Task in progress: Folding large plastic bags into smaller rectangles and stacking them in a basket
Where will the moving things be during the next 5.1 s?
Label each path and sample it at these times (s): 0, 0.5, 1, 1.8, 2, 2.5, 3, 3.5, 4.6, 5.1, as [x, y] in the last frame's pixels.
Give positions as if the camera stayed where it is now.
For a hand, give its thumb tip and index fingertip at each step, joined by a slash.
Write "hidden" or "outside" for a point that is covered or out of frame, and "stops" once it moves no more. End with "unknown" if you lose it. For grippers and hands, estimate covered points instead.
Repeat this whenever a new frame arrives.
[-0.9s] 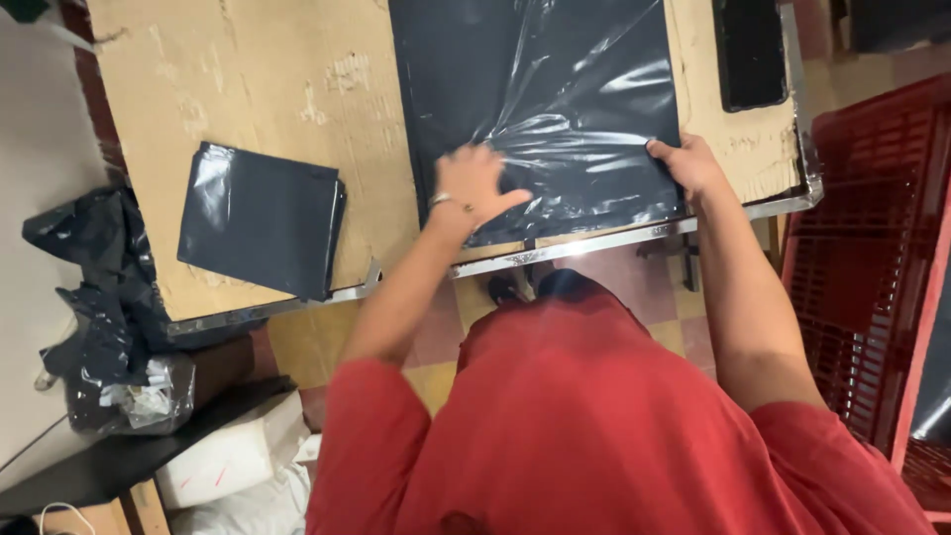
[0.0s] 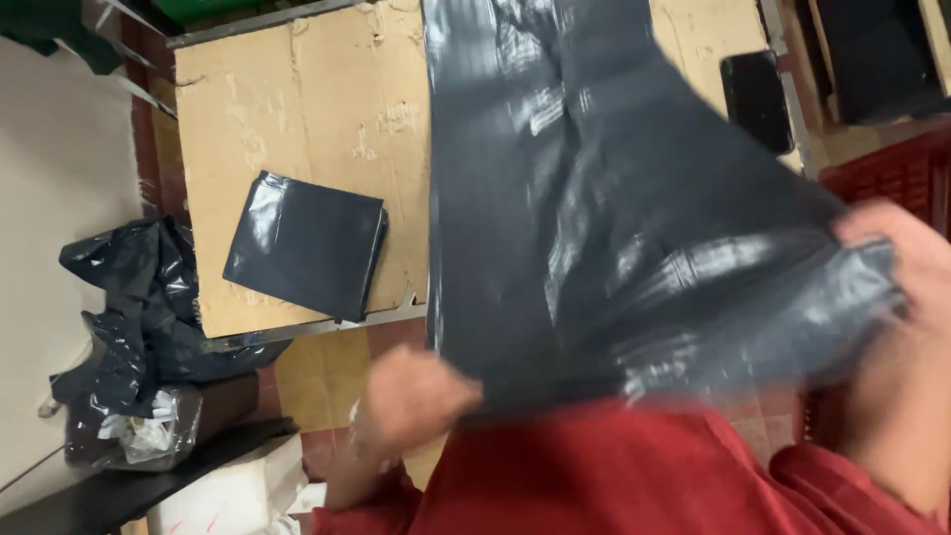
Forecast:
large black plastic bag: [609, 238] [576, 81] [531, 91] [540, 95] [547, 102] [561, 150] [556, 135] [591, 174] [383, 158] [300, 228]
left hand: [474, 386]/[462, 393] [383, 58]/[390, 21] [459, 181]/[443, 173] [541, 73]/[537, 66] [453, 58]/[504, 62] [459, 145]/[446, 132] [515, 227]/[504, 203] [568, 147]/[568, 186] [304, 191]/[258, 185] [249, 211]/[220, 209]
right hand: [825, 276]/[816, 232] outside outside outside outside [647, 156]/[652, 145] [552, 220]/[540, 190] [611, 252]/[604, 253] [449, 194]/[453, 182] [347, 252]/[357, 238]

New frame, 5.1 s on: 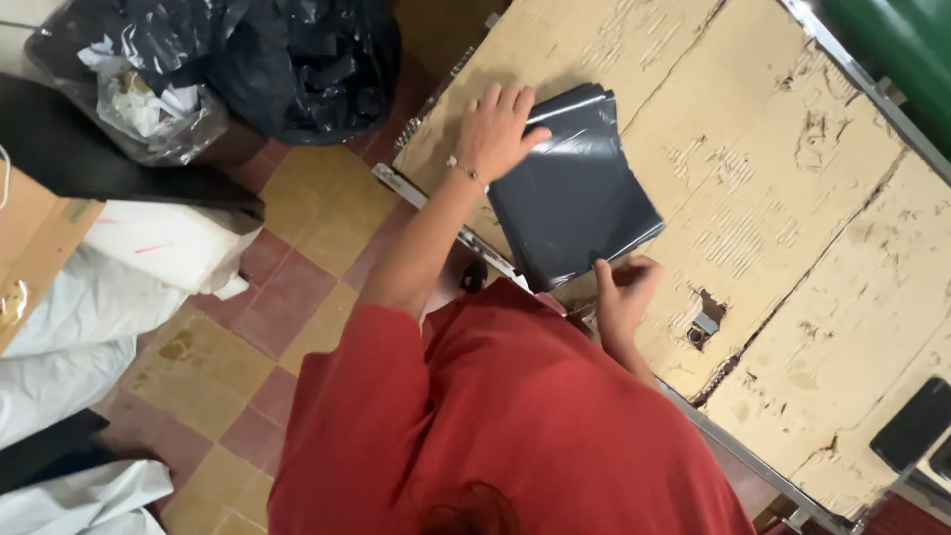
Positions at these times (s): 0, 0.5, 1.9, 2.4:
large black plastic bag: [572, 190] [580, 194] outside outside
stack of folded black plastic bags: [569, 187] [569, 187] outside outside
left hand: [552, 132]/[529, 99] [576, 145]/[555, 88] outside [932, 507]/[933, 503]
right hand: [598, 261]/[620, 262] [502, 275]/[514, 226] outside outside

